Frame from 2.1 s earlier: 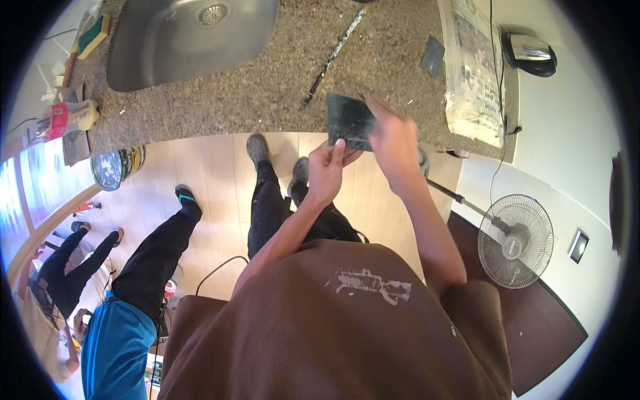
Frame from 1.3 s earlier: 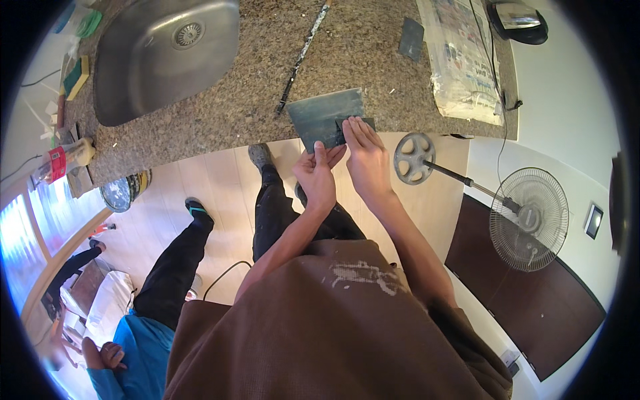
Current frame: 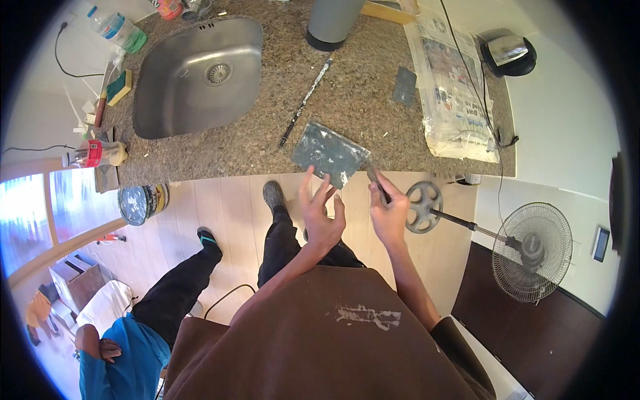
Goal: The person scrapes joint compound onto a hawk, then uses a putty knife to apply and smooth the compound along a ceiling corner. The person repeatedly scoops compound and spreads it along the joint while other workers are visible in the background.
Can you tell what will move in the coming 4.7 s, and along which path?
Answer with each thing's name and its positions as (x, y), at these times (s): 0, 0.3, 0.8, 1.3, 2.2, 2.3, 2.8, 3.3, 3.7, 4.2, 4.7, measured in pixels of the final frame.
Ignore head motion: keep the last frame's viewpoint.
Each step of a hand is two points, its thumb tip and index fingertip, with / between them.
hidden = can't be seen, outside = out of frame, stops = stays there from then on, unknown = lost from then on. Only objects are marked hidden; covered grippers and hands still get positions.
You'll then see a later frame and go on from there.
wide rectangular metal scraper blade: (331, 155) (331, 151) (329, 152) (326, 153) (331, 155) (330, 154) (330, 150) (331, 150) (336, 148) (325, 150) (339, 140)
small tapered metal putty knife: (377, 181) (353, 179) (349, 169) (344, 163) (340, 151) (341, 147) (349, 135) (342, 154) (325, 166) (314, 142) (316, 152)
left hand: (335, 192)/(325, 170) (321, 170)/(324, 176) (328, 169)/(338, 179) (333, 170)/(343, 176) (336, 170)/(348, 177) (335, 169)/(347, 177) (334, 166)/(348, 174) (333, 167)/(347, 176) (339, 175)/(343, 186) (339, 174)/(344, 187) (341, 177)/(338, 190)
right hand: (374, 184)/(375, 169) (360, 198)/(355, 180) (352, 190)/(346, 169) (348, 178)/(348, 162) (355, 164)/(344, 141) (357, 164)/(346, 142) (368, 152)/(353, 132) (361, 164)/(346, 145) (334, 174)/(325, 154) (332, 156)/(319, 132) (322, 161)/(309, 140)

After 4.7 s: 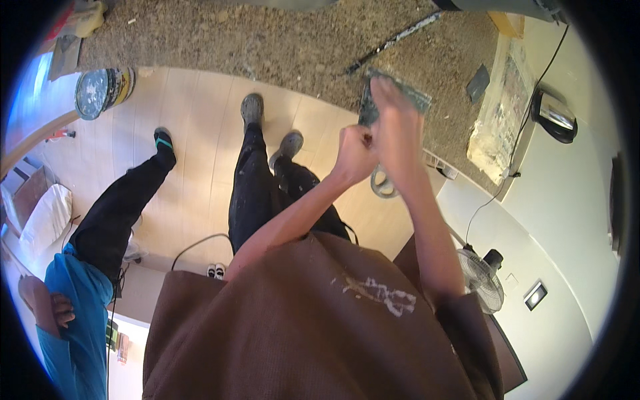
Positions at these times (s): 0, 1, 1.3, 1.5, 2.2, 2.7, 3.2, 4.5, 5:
wide rectangular metal scraper blade: (400, 97) (394, 106) (395, 107) (397, 105) (408, 100) (392, 105) (387, 112) (383, 109) (381, 107)
small tapered metal putty knife: (376, 98) (370, 122) (372, 115) (373, 111) (376, 95) (381, 108) (390, 100) (405, 104) (412, 99)
left hand: (384, 137)/(372, 148) (383, 145)/(372, 151) (385, 145)/(378, 149) (383, 148)/(376, 152) (381, 145)/(376, 151) (382, 134)/(378, 150) (388, 135)/(390, 147) stops
right hand: (382, 114)/(379, 83) (377, 147)/(378, 117) (378, 138)/(378, 110) (378, 141)/(376, 113) (388, 110)/(384, 79) (390, 129)/(396, 103) (398, 130)/(402, 98) (406, 132)/(415, 109) (411, 127)/(420, 99)

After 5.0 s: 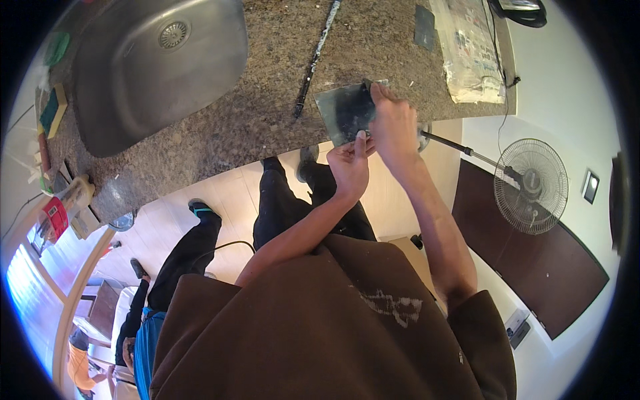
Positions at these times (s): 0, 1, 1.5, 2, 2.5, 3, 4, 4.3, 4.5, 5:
wide rectangular metal scraper blade: (348, 112) (355, 112) (353, 111) (348, 112) (305, 80) (331, 130) (325, 110) (320, 115) (320, 111) (316, 119)
small tapered metal putty knife: (369, 90) (397, 120) (395, 110) (422, 92) (416, 92) (402, 129) (318, 151) (312, 141) (313, 140) (315, 133)
left hand: (364, 135)/(371, 142) (360, 132)/(373, 138) (342, 133)/(348, 141) (344, 150)/(331, 149) (314, 105)/(291, 79) (329, 140)/(290, 145) (335, 136)/(341, 149) (335, 132)/(341, 145) stops
right hand: (382, 116)/(375, 85) (409, 138)/(402, 116) (409, 116)/(407, 102) (424, 87)/(425, 83) (421, 90)/(419, 83) (401, 126)/(403, 116) (344, 152)/(320, 143) (335, 137)/(307, 123) (338, 139)/(312, 124) (331, 134)/(304, 113)

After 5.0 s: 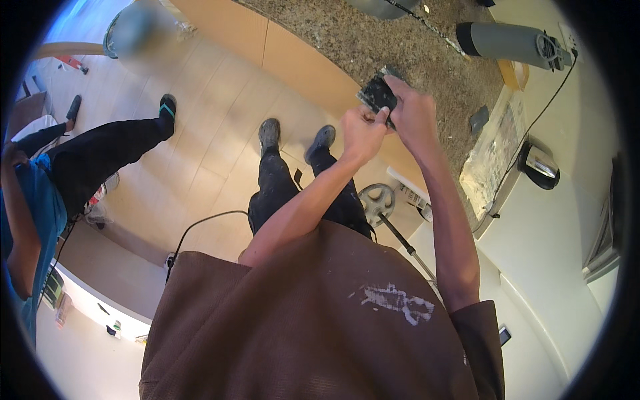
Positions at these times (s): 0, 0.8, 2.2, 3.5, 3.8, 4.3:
wide rectangular metal scraper blade: (382, 92) (381, 90) (388, 86) (220, 316) (171, 325) (112, 308)
small tapered metal putty knife: (378, 96) (378, 94) (397, 108) (189, 314) (159, 312) (104, 295)
left hand: (386, 111)/(378, 127) (384, 113)/(374, 124) (380, 108)/(374, 121) (212, 324)/(205, 320) (174, 332)/(169, 331) (112, 315)/(114, 314)
right hand: (388, 107)/(388, 77) (389, 102)/(389, 76) (406, 126)/(407, 99) (191, 315)/(184, 308) (158, 311)/(153, 307) (98, 292)/(99, 289)

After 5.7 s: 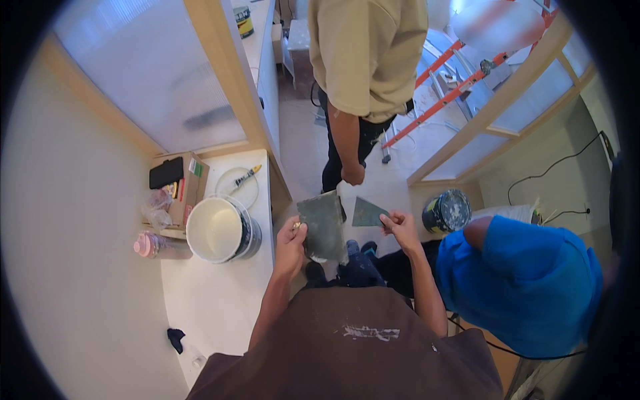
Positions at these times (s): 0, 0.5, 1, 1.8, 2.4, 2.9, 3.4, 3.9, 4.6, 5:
wide rectangular metal scraper blade: (322, 226) (299, 195) (307, 140) (336, 93) (312, 71) (331, 43) (326, 28) (340, 17) (358, 17) (352, 12)
small tapered metal putty knife: (368, 213) (338, 186) (356, 168) (359, 89) (346, 39) (348, 50) (346, 44) (353, 24) (369, 7) (370, 11)
left hand: (306, 226)/(310, 218) (287, 193)/(291, 198) (293, 130)/(298, 135) (322, 91)/(322, 96) (304, 68)/(301, 72) (322, 38)/(322, 42) (317, 26)/(318, 31) (333, 13)/(333, 17) (351, 16)/(350, 17) (347, 12)/(345, 13)
right hand: (381, 220)/(384, 226) (348, 179)/(353, 183) (361, 160)/(365, 164) (369, 88)/(373, 91) (351, 35)/(352, 38) (357, 49)/(360, 53) (351, 42)/(354, 45) (359, 23)/(361, 26) (375, 6)/(378, 7) (375, 9)/(376, 9)

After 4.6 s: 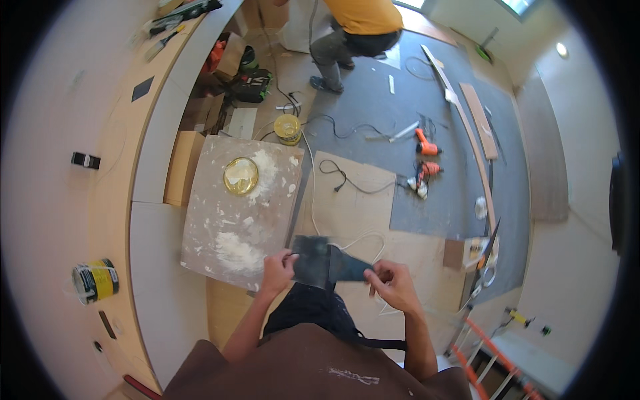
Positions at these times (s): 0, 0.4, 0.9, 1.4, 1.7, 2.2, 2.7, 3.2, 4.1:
wide rectangular metal scraper blade: (311, 261) (335, 169) (293, 163) (361, 274) (374, 311) outside (91, 343) (89, 285) (105, 248)
small tapered metal putty knife: (349, 267) (386, 178) (339, 81) (294, 84) (278, 148) (233, 78) (269, 138) (248, 133) (189, 119)
left hand: (294, 255)/(291, 253) (318, 168)/(316, 165) (279, 155)/(286, 161) (357, 284)/(362, 276) (361, 325)/(363, 318) outside (66, 329)/(75, 324) (78, 281)/(85, 294) (94, 250)/(100, 251)
right hand: (368, 275)/(371, 282) (401, 178)/(405, 178) (352, 79)/(343, 79) (304, 77)/(295, 86) (291, 149)/(286, 155) (238, 76)/(225, 73) (267, 144)/(272, 147) (101, 175)/(107, 170) (185, 127)/(197, 128)

